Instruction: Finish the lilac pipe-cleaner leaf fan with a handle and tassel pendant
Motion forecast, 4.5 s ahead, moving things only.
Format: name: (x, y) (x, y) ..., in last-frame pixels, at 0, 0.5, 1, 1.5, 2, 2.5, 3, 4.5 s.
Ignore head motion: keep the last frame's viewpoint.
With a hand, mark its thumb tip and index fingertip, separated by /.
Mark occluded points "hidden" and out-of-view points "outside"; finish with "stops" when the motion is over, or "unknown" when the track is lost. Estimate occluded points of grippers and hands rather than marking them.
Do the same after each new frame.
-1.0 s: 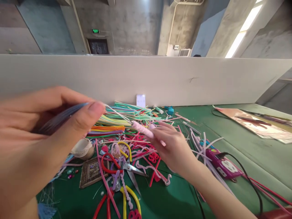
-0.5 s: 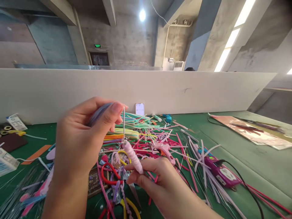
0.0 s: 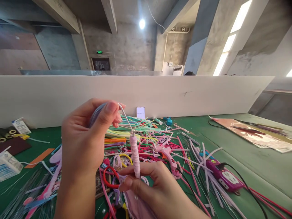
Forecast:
lilac pipe-cleaner leaf fan with wrapped handle: (137, 173) (140, 172) (138, 170) (137, 168) (131, 184) (138, 183) (140, 181) (137, 182)
blue tassel with cord: (99, 113) (104, 116) (108, 120) (114, 115) (112, 117) (113, 117) stops
right hand: (123, 179)/(116, 178) (127, 173)/(120, 172) (131, 172)/(127, 172) (130, 167)/(126, 165) (155, 158)/(152, 154) (173, 182)/(171, 182) (172, 185)/(168, 187) (223, 131)/(222, 135)

